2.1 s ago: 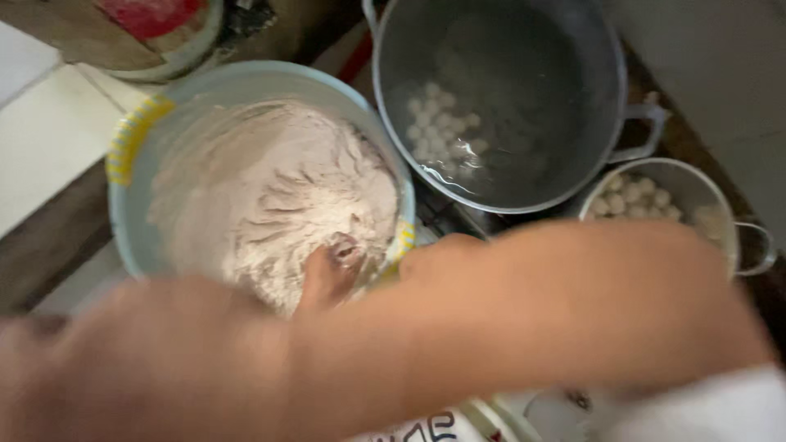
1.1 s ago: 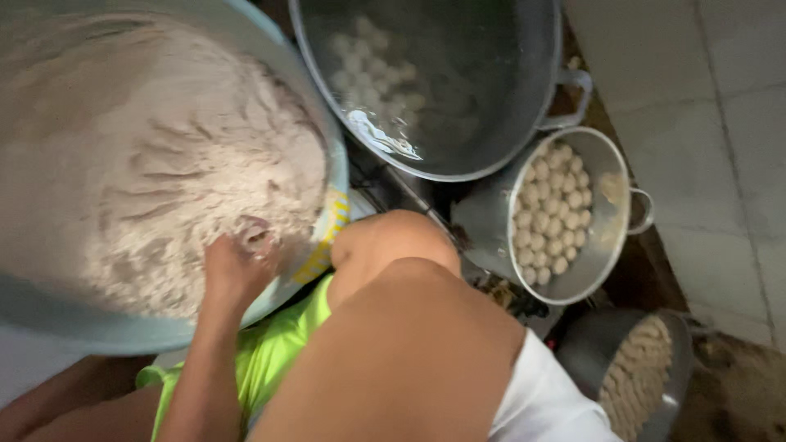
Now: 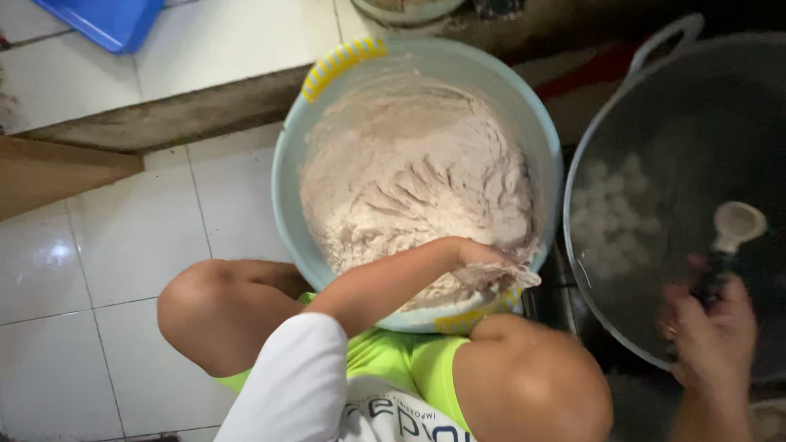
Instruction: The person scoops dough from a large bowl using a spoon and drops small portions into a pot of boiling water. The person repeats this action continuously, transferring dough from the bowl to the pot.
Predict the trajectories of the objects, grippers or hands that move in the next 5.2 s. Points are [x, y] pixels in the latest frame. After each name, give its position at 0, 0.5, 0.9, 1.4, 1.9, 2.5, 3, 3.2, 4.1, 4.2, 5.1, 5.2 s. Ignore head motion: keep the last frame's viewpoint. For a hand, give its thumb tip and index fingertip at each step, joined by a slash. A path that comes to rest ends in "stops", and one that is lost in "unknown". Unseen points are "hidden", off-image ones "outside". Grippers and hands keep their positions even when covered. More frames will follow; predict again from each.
small white scoop spoon with dark handle: [722, 255] [675, 284] [644, 261] [556, 280] [575, 271] [549, 285] [593, 267] [600, 260] [547, 283] [578, 273] [564, 279] [592, 278]
left hand: [546, 270]/[559, 288] [368, 98]/[353, 96] [508, 205]/[473, 186] [530, 269]/[518, 256] [515, 263]/[492, 258] [529, 271]/[523, 259] [512, 256]/[473, 242] [510, 261]/[500, 245] [526, 268]/[516, 251] [524, 259]/[496, 255] [528, 267]/[502, 258] [529, 264]/[497, 260]
right hand: [676, 292]/[691, 273] [667, 309]/[691, 298] [643, 289]/[666, 276] [575, 315]/[573, 286] [583, 307]/[583, 278] [560, 316]/[563, 288] [595, 298]/[600, 272] [605, 292]/[619, 268] [569, 314]/[564, 288] [589, 309]/[591, 281] [580, 315]/[578, 282] [596, 309]/[601, 277]

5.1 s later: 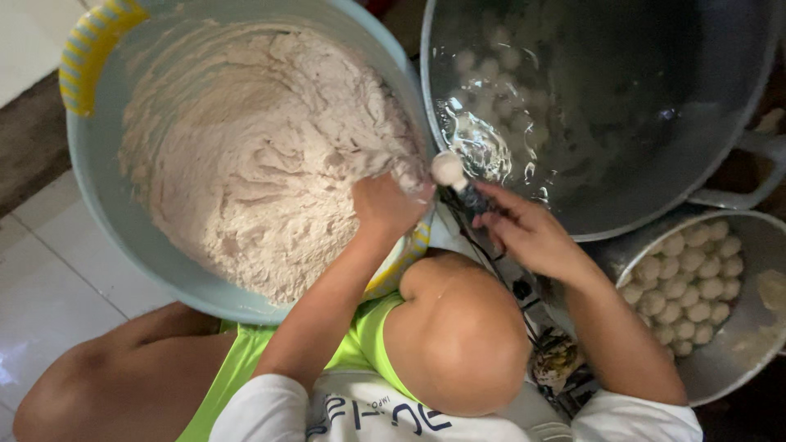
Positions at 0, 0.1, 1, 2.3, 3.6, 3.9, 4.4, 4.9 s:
small white scoop spoon with dark handle: [464, 188] [490, 176] [464, 181] [447, 201] [509, 161] [471, 183] [459, 188] [503, 127]
left hand: [431, 188]/[404, 188] [430, 184]/[399, 192] [409, 177]/[380, 184] [430, 187]/[416, 178] [429, 176]/[414, 172] [437, 179]/[428, 172] [408, 149]/[380, 152] [424, 172]/[395, 168]
right hand: [490, 218]/[479, 185] [503, 206]/[499, 171] [489, 206]/[478, 181] [473, 222]/[461, 197] [522, 188]/[522, 151] [491, 210]/[489, 177] [486, 210]/[472, 186] [509, 158]/[520, 131]

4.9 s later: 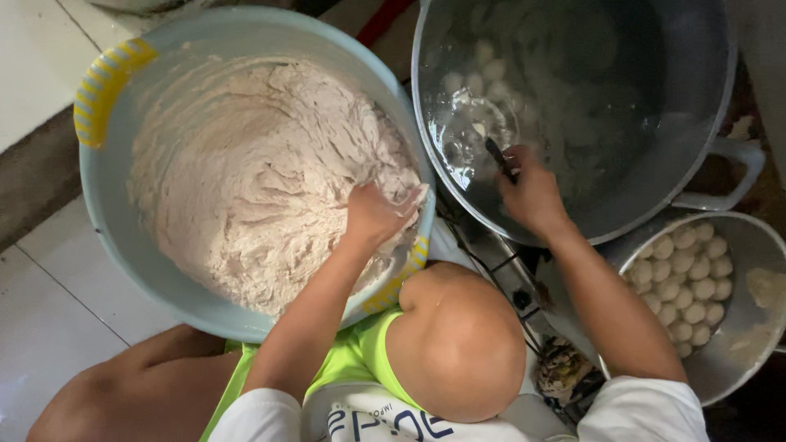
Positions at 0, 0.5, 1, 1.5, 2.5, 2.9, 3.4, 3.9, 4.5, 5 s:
small white scoop spoon with dark handle: [491, 146] [462, 199] [452, 207] [470, 195] [476, 195] [445, 217] [509, 171] [446, 219] [486, 143] [512, 146]
left hand: [419, 190]/[391, 188] [430, 196]/[420, 191] [423, 202]/[403, 201] [427, 192]/[416, 190] [426, 192]/[415, 187] [432, 206]/[417, 202] [426, 200]/[415, 194] [436, 208]/[423, 202] [398, 209]/[371, 195] [422, 193]/[412, 189]
right hand: [499, 174]/[508, 149] [494, 221]/[486, 199] [481, 230]/[468, 205] [494, 218]/[488, 192] [496, 219]/[489, 191] [469, 240]/[455, 210] [520, 196]/[516, 167] [467, 242]/[455, 216] [494, 174]/[500, 145] [518, 184]/[518, 162]

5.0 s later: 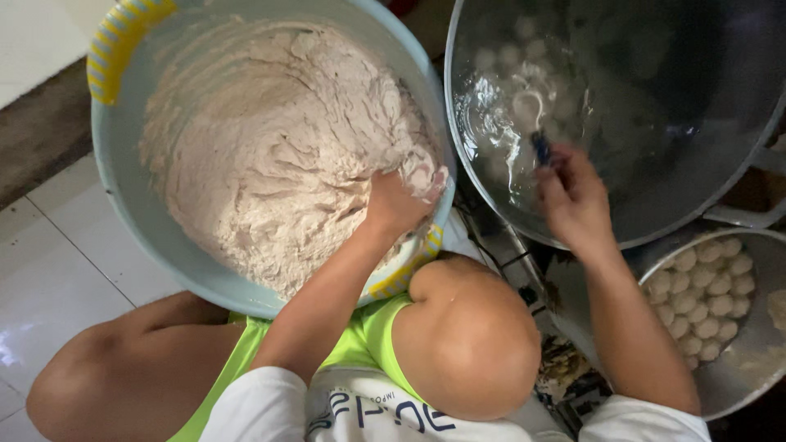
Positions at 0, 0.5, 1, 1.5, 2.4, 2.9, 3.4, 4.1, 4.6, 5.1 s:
small white scoop spoon with dark handle: [537, 136] [459, 207] [531, 157] [462, 206] [465, 202] [517, 165] [469, 204] [512, 144] [548, 128] [456, 211]
left hand: [439, 177]/[429, 172] [444, 198]/[428, 189] [439, 177]/[426, 175] [440, 192]/[430, 184] [449, 190]/[438, 184] [438, 189]/[421, 183] [448, 194]/[441, 186] [413, 202]/[384, 179] [440, 181]/[425, 184] [442, 202]/[427, 193]
right hand: [539, 176]/[541, 154] [486, 230]/[474, 207] [537, 187]/[536, 163] [484, 227]/[472, 199] [482, 229]/[477, 198] [531, 196]/[531, 165] [486, 233]/[483, 200] [522, 174]/[523, 148] [547, 169]/[556, 146] [481, 235]/[473, 207]

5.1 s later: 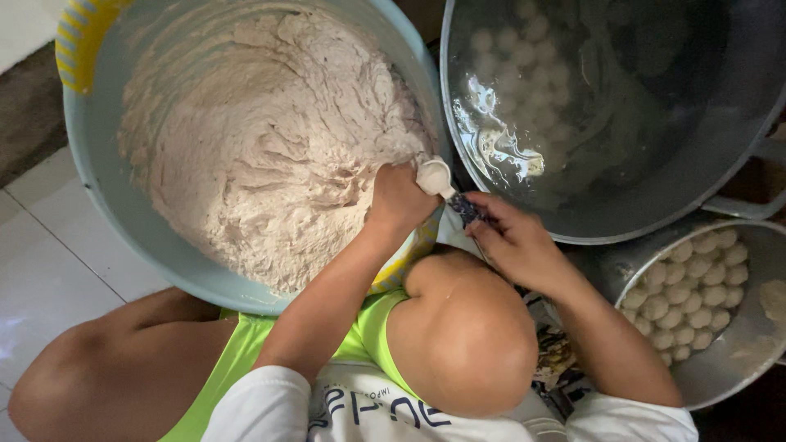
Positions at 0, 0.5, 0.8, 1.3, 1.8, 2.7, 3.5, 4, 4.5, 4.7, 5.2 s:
small white scoop spoon with dark handle: [452, 198] [520, 142] [471, 185] [492, 169] [479, 184] [507, 119] [467, 190] [510, 165] [463, 195] [458, 209] [542, 148]
left hand: [438, 189]/[423, 180] [436, 170]/[421, 177] [441, 181]/[430, 171] [431, 180]/[404, 190] [442, 180]/[431, 174] [425, 181]/[407, 165] [445, 185]/[436, 172] [431, 176]/[411, 177] [450, 190]/[441, 178] [446, 193]/[430, 178] [433, 180]/[422, 172]
right hand: [476, 222]/[469, 194] [532, 169]/[531, 140] [490, 212]/[489, 180] [508, 200]/[500, 169] [503, 209]/[501, 176] [521, 154]/[530, 126] [488, 222]/[485, 189] [522, 195]/[524, 159] [481, 227]/[477, 191] [485, 235]/[472, 203] [545, 189]/[546, 157]

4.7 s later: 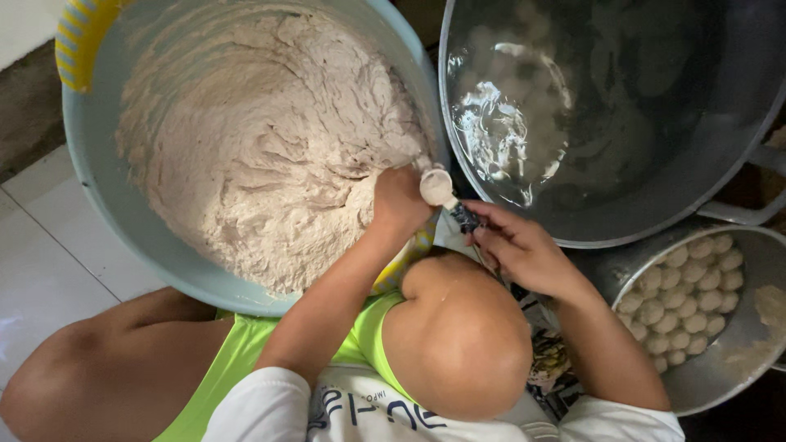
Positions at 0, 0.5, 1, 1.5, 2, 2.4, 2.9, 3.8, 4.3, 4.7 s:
small white scoop spoon with dark handle: [454, 207] [537, 149] [454, 202] [496, 163] [546, 117] [457, 195] [514, 163] [493, 178] [479, 188] [454, 200]
left hand: [443, 192]/[427, 177] [431, 179]/[419, 171] [443, 192]/[428, 180] [410, 163]/[381, 167] [435, 166]/[424, 170] [441, 189]/[433, 178] [433, 178]/[414, 179] [436, 181]/[413, 185] [443, 183]/[434, 176] [440, 190]/[420, 185]
right hand: [481, 233]/[468, 202] [540, 188]/[541, 157] [473, 229]/[464, 201] [514, 188]/[506, 163] [541, 155]/[553, 134] [477, 226]/[475, 198] [529, 192]/[532, 167] [510, 211]/[504, 182] [501, 217]/[498, 185] [476, 226]/[466, 199]

